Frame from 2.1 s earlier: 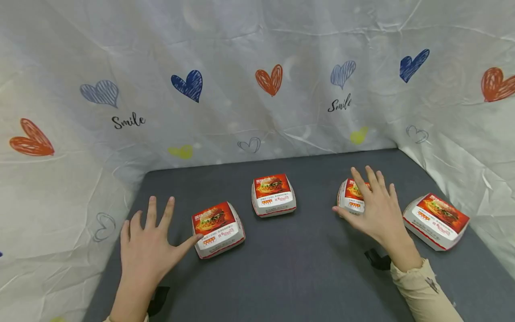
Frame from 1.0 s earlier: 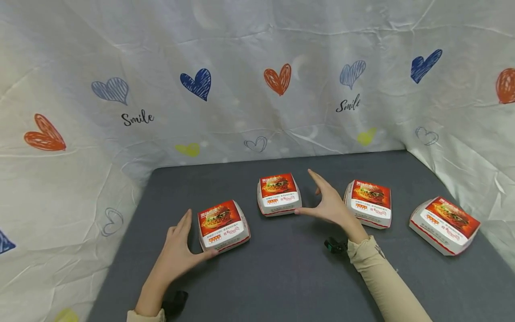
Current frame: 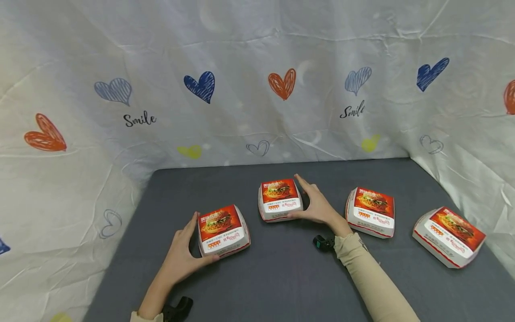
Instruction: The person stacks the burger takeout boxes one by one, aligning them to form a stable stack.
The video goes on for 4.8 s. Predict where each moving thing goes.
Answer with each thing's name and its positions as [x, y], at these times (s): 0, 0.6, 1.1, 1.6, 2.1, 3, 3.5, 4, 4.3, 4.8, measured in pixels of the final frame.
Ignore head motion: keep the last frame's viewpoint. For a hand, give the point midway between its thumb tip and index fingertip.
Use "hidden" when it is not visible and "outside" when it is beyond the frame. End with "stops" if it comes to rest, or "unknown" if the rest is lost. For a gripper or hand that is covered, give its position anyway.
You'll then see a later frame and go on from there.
red and white burger box: [224, 232] [225, 232] [220, 229] [217, 221] [220, 221] [230, 223] [236, 227] [240, 232] [242, 235] [248, 242]
left hand: [195, 230] [197, 230] [192, 227] [188, 221] [191, 221] [201, 221] [205, 226] [210, 228] [212, 234] [216, 240]

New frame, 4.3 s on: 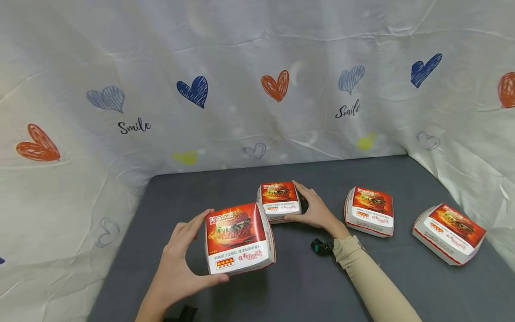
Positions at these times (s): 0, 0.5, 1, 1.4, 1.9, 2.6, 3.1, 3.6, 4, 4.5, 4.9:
red and white burger box: [239, 240] [244, 246] [254, 256] [261, 264] [269, 271] [276, 277] [276, 282] stops
left hand: [208, 239] [212, 245] [223, 254] [232, 260] [240, 267] [249, 271] stops

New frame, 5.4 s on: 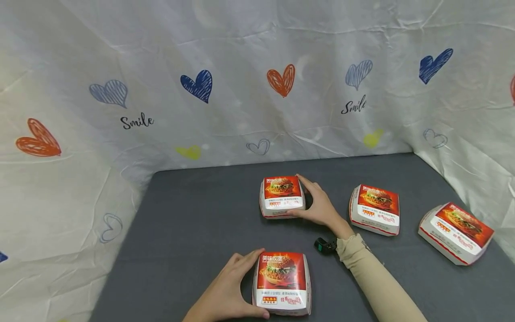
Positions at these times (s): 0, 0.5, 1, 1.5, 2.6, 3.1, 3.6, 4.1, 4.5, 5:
red and white burger box: [282, 197] [284, 193] [288, 190] [290, 188] [296, 194] [297, 200] [296, 206] [297, 211] [297, 216] [295, 223]
right hand: [275, 191] [278, 186] [282, 185] [284, 184] [292, 190] [295, 195] [296, 202] [296, 207] [297, 212] [295, 219]

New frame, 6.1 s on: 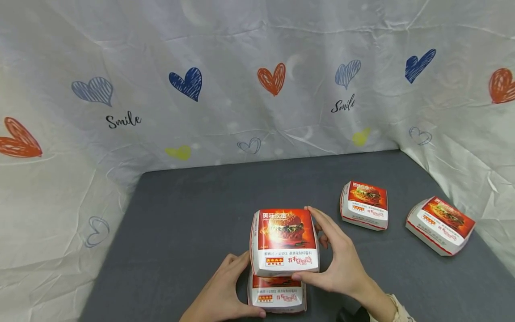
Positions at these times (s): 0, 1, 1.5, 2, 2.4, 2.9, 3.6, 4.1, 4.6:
red and white burger box: [285, 242] [279, 265] stops
left hand: [249, 272] [250, 275] [251, 275] [241, 263] [249, 260] stops
right hand: [283, 235] [275, 258] [273, 259] [275, 259] [275, 260] [274, 261] [282, 251] [297, 233] [317, 218]

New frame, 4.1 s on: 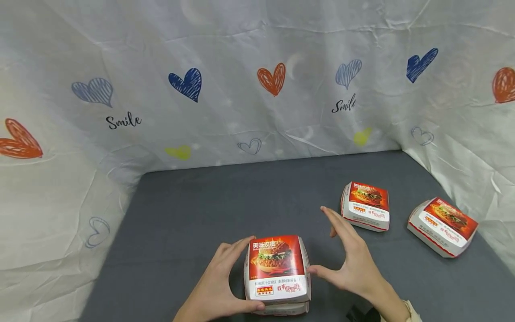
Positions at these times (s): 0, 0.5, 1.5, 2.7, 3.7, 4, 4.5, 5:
right hand: [297, 234] [317, 219] [349, 203] [361, 200] [358, 202] stops

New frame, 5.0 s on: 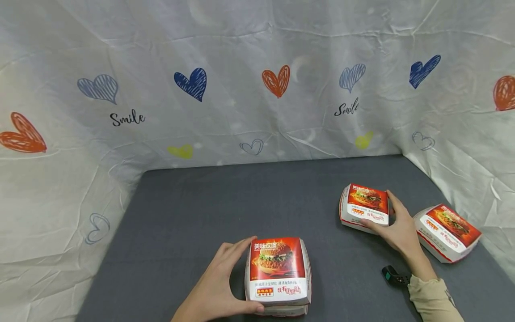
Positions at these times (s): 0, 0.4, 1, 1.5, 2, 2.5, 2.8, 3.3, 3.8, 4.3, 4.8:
red and white burger box: [365, 207] [365, 204] [357, 199] [348, 198] [341, 201] [335, 205] [329, 211] [317, 223] [307, 234] [297, 243] [289, 252]
right hand: [357, 203] [357, 200] [350, 195] [342, 197] [334, 199] [328, 203] [323, 209] [310, 219] [301, 227] [291, 236] [281, 245]

